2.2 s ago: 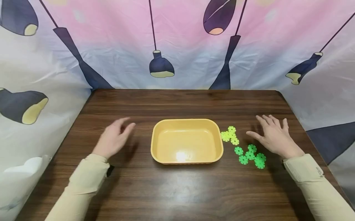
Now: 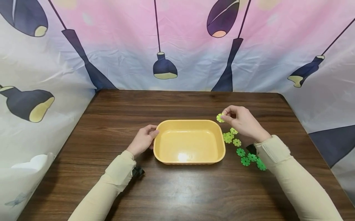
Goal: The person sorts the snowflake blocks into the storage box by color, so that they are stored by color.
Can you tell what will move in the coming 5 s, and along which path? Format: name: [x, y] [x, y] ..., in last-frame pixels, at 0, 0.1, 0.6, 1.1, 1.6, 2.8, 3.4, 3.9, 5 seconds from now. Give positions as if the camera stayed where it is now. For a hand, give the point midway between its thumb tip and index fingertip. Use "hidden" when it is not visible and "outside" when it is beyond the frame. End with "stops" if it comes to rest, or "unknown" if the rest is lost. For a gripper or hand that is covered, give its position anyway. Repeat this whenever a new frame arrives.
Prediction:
yellow snowflake block: [221, 118] [216, 116] [193, 118] [180, 126] [172, 130] [168, 136] stops
right hand: [217, 117] [212, 115] [190, 117] [175, 125] [168, 129] [165, 135] [167, 135] [169, 127] [230, 129]

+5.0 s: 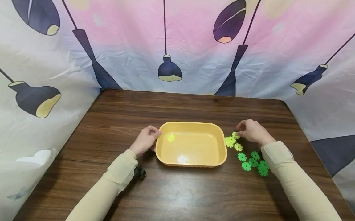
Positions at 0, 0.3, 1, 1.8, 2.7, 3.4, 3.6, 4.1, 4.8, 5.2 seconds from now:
yellow snowflake block: [236, 135] [235, 135] [235, 136] [236, 134] [238, 130] [231, 122] [225, 119] [202, 118] [180, 131] [178, 137]
right hand: [233, 132] [231, 134] [231, 136] [232, 135] [235, 130] [229, 120] [223, 118] [199, 117] [175, 130] [174, 137]

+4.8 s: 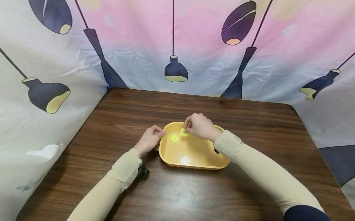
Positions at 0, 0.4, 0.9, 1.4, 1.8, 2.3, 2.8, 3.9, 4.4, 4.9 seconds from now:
yellow snowflake block: [185, 132] [183, 138] stops
right hand: [180, 131] [179, 137] [179, 137] [181, 135] [182, 133] [203, 122] [237, 132] [232, 144] stops

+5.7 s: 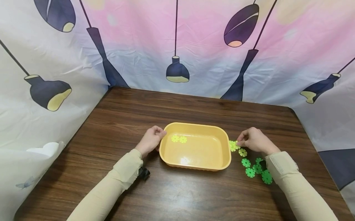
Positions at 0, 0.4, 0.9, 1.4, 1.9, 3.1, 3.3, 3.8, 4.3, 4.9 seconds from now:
yellow snowflake block: [236, 145] [238, 139] [236, 127] [228, 120] [209, 118] [191, 140] stops
right hand: [234, 144] [236, 138] [234, 127] [226, 120] [207, 118] [188, 140] [189, 139] [193, 139] [197, 130] [237, 130]

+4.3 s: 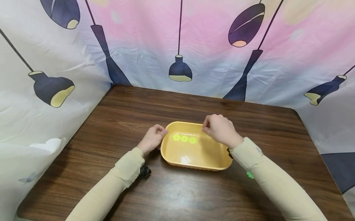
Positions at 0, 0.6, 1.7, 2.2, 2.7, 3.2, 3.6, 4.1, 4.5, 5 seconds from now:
yellow snowflake block: [235, 147] [235, 147] [235, 147] [235, 148] [234, 147] [234, 147] [234, 146] [235, 147] [237, 146] [238, 139]
right hand: [199, 129] [239, 130] [236, 149] [234, 151] [232, 148] [231, 150] [232, 149] [233, 151] [235, 147] [235, 139]

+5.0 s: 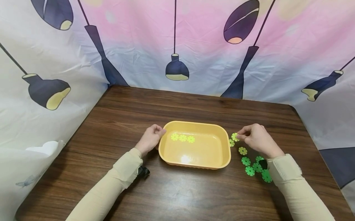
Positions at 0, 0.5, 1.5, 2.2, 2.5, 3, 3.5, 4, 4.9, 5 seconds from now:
yellow snowflake block: [235, 137] [230, 127] [212, 128] [203, 139] [201, 141] stops
right hand: [233, 138] [227, 127] [209, 128] [198, 137] [196, 139] [196, 137] [200, 134] [224, 127] [225, 143] [225, 143]

